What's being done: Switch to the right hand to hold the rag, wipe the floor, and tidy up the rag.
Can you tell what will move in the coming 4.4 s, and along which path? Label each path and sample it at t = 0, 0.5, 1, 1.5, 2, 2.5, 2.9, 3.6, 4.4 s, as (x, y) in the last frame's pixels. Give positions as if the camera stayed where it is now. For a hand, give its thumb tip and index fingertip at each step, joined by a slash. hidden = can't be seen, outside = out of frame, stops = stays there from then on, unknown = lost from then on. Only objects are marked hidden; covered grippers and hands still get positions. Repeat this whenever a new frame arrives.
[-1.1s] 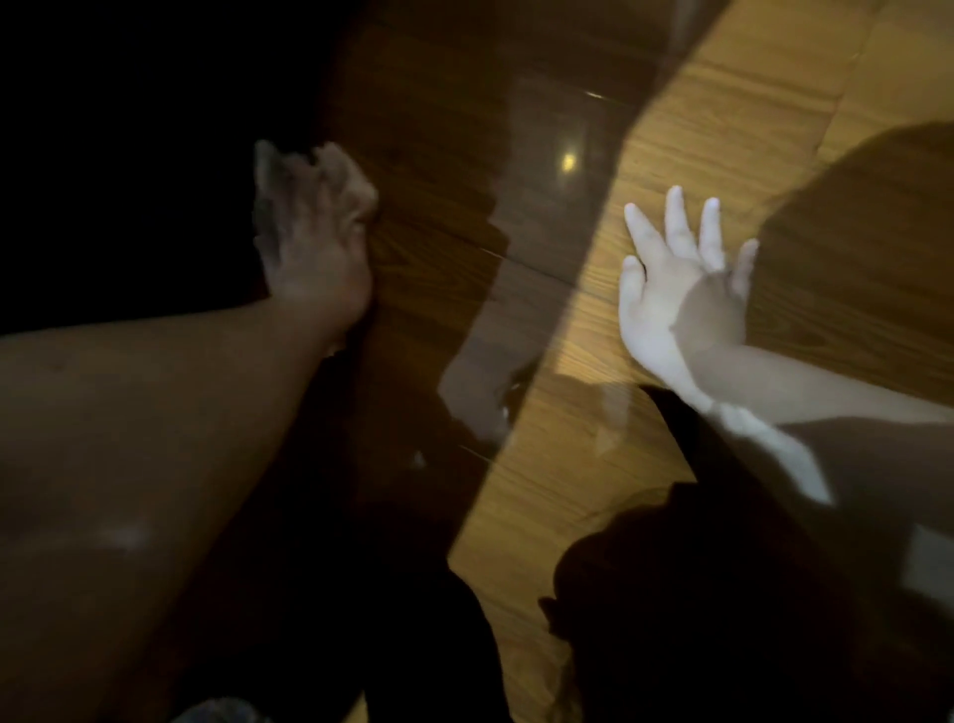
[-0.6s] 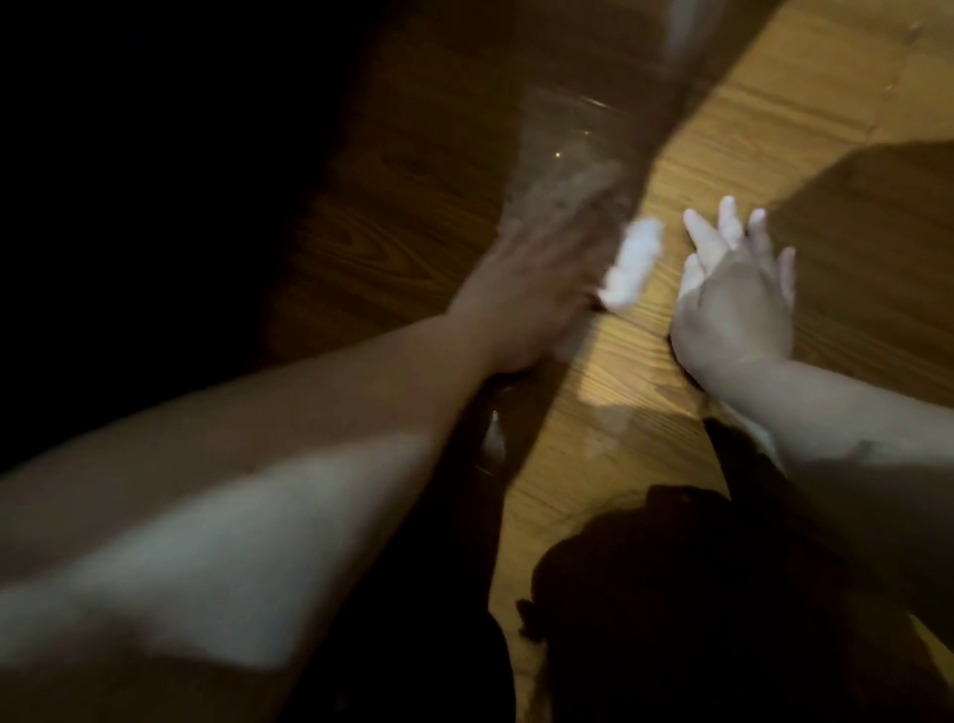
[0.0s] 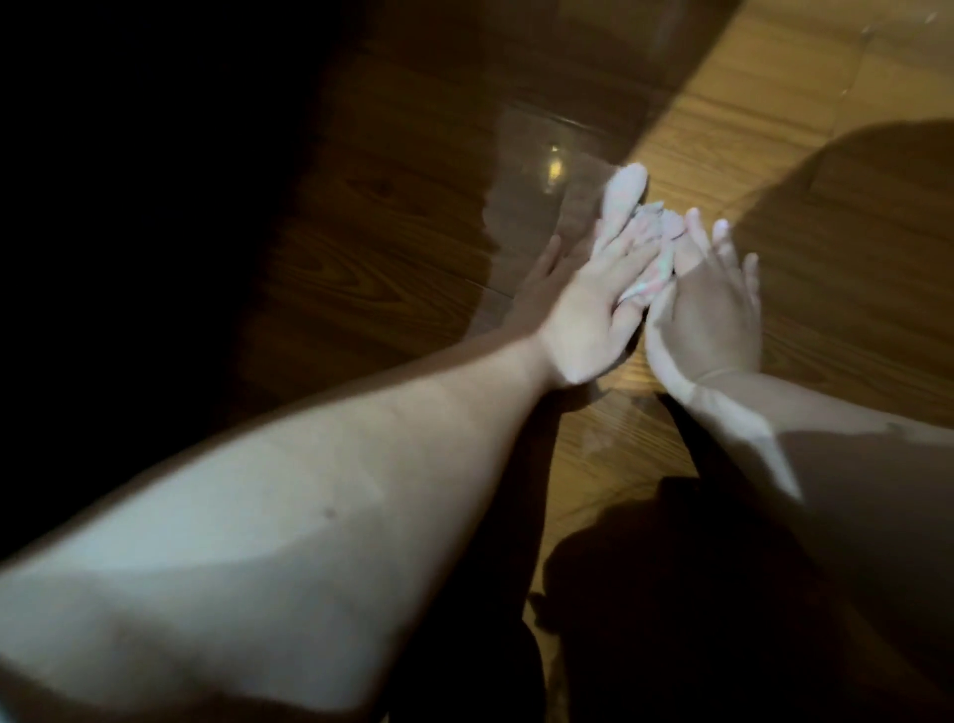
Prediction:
pink striped rag: (626, 239) (561, 279) (475, 227) (320, 320) (305, 331) (375, 493) (756, 474) outside outside
left hand: (642, 293)/(663, 231) (415, 261)/(385, 210) (419, 277)/(365, 206) (317, 368)/(259, 321) (310, 374)/(261, 319) (308, 382)/(263, 325) (384, 480)/(360, 403) outside outside
right hand: (676, 284)/(675, 215) (559, 316)/(534, 275) (495, 253)/(456, 204) (352, 345)/(299, 308) (340, 352)/(294, 304) (399, 523)/(370, 451) (718, 519)/(774, 463) outside outside

